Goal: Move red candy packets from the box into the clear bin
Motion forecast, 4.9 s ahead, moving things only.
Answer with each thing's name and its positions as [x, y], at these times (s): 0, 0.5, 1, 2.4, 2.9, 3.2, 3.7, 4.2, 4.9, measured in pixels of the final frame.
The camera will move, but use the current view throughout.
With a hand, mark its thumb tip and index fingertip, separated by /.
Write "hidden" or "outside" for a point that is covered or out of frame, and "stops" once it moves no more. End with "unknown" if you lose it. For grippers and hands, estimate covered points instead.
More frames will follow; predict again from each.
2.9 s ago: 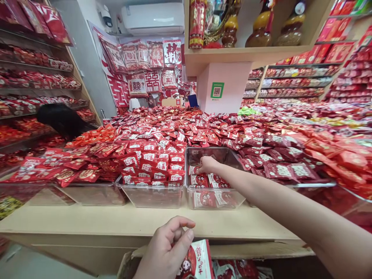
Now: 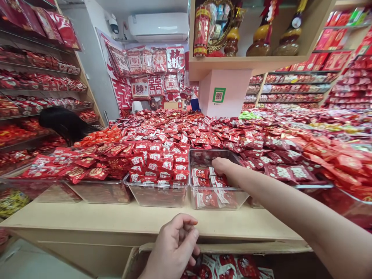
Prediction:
red and white candy packet: [214, 171] [199, 170] [198, 171] hidden hidden hidden hidden hidden hidden
red and white candy packet: hidden hidden hidden hidden hidden hidden hidden outside [230, 264]
left hand: [199, 228]/[198, 225] [199, 228]/[198, 225] [198, 227]/[198, 224] [199, 226]/[197, 222] [216, 265]/[218, 260] outside outside/[240, 270] outside/[245, 256] [237, 270]/[236, 260]
right hand: [218, 171]/[215, 169] [203, 172]/[201, 170] [203, 176]/[202, 170] [224, 190]/[220, 189] outside unknown

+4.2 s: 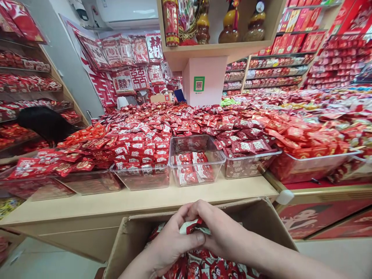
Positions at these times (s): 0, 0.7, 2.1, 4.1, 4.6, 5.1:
red and white candy packet: [193, 226] [191, 213] [184, 158] hidden [194, 157] [193, 156]
left hand: [205, 237]/[203, 207] [195, 215]/[198, 211] [166, 193]/[170, 191] stops
right hand: [202, 237]/[190, 223] [197, 207]/[197, 212] [186, 158]/[184, 157] unknown

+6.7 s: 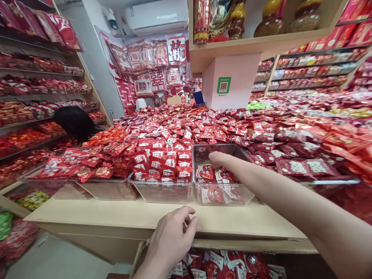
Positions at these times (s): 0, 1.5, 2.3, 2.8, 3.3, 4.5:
red and white candy packet: hidden [211, 157] [229, 213] [208, 168] [208, 167] hidden
left hand: [194, 217]/[197, 215] [191, 213]/[191, 201] [217, 222]/[214, 210] [207, 219]/[208, 216] [208, 219]/[209, 217] [212, 230]/[214, 225]
right hand: [212, 170]/[211, 166] [212, 162]/[216, 162] [241, 213]/[237, 217] [205, 167]/[209, 169] [211, 175]/[214, 173] outside

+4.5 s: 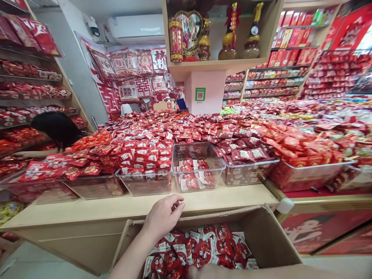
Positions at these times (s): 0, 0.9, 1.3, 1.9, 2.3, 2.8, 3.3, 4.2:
red and white candy packet: hidden [195, 213] [198, 213] [195, 189] [187, 163] [184, 165] stops
red and white candy packet: hidden [190, 239] [182, 237] [169, 218] [168, 215] [169, 215] [165, 213] [173, 203]
left hand: [183, 204]/[186, 202] [200, 221]/[190, 199] [194, 216]/[188, 217] [177, 196]/[175, 202] [176, 196]/[175, 202] [177, 196]/[175, 203] [167, 197]/[168, 186] [171, 194]/[166, 190]
right hand: outside [198, 208]/[200, 212] [201, 207]/[203, 214] [205, 183]/[204, 187] [193, 168]/[191, 169] [194, 174]/[192, 171] [179, 161]/[182, 164] [172, 202]/[174, 207]

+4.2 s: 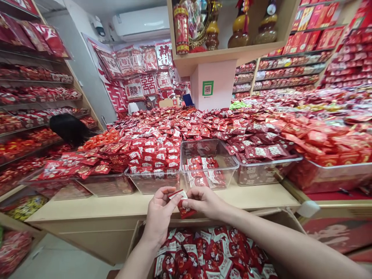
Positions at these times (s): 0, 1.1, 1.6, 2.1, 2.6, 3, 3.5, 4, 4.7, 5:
red and white candy packet: [183, 204] [192, 158] [194, 161] hidden hidden hidden hidden hidden hidden hidden
left hand: [181, 195]/[175, 190] [185, 198]/[184, 193] [190, 204]/[193, 204] [190, 203]/[193, 204] [191, 206]/[195, 208] stops
right hand: [183, 203]/[184, 208] [193, 155]/[195, 156] [199, 161]/[201, 159] [202, 153]/[203, 151] [208, 158]/[205, 156] [207, 161]/[206, 158] [196, 160]/[193, 159] [193, 169]/[193, 166] [193, 170]/[195, 166] [197, 181]/[199, 185]

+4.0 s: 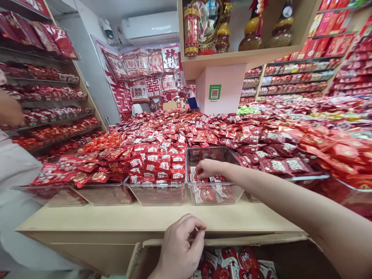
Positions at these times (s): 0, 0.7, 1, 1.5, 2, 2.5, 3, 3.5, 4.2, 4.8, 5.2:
red and white candy packet: hidden hidden hidden hidden hidden [231, 270] [228, 254] [223, 236] [229, 249] [218, 163] [200, 158]
red and white candy packet: hidden hidden hidden hidden outside outside [192, 246] [191, 249] [205, 264] [184, 234] [183, 233]
left hand: [201, 231]/[206, 234] [202, 230]/[207, 232] [202, 233]/[207, 233] outside outside outside [216, 247]/[210, 244] [218, 250]/[210, 249] [225, 269]/[214, 264] [201, 227]/[196, 227] [198, 226]/[194, 223]
right hand: [200, 179]/[199, 175] [200, 181]/[201, 175] [210, 202]/[211, 205] unknown

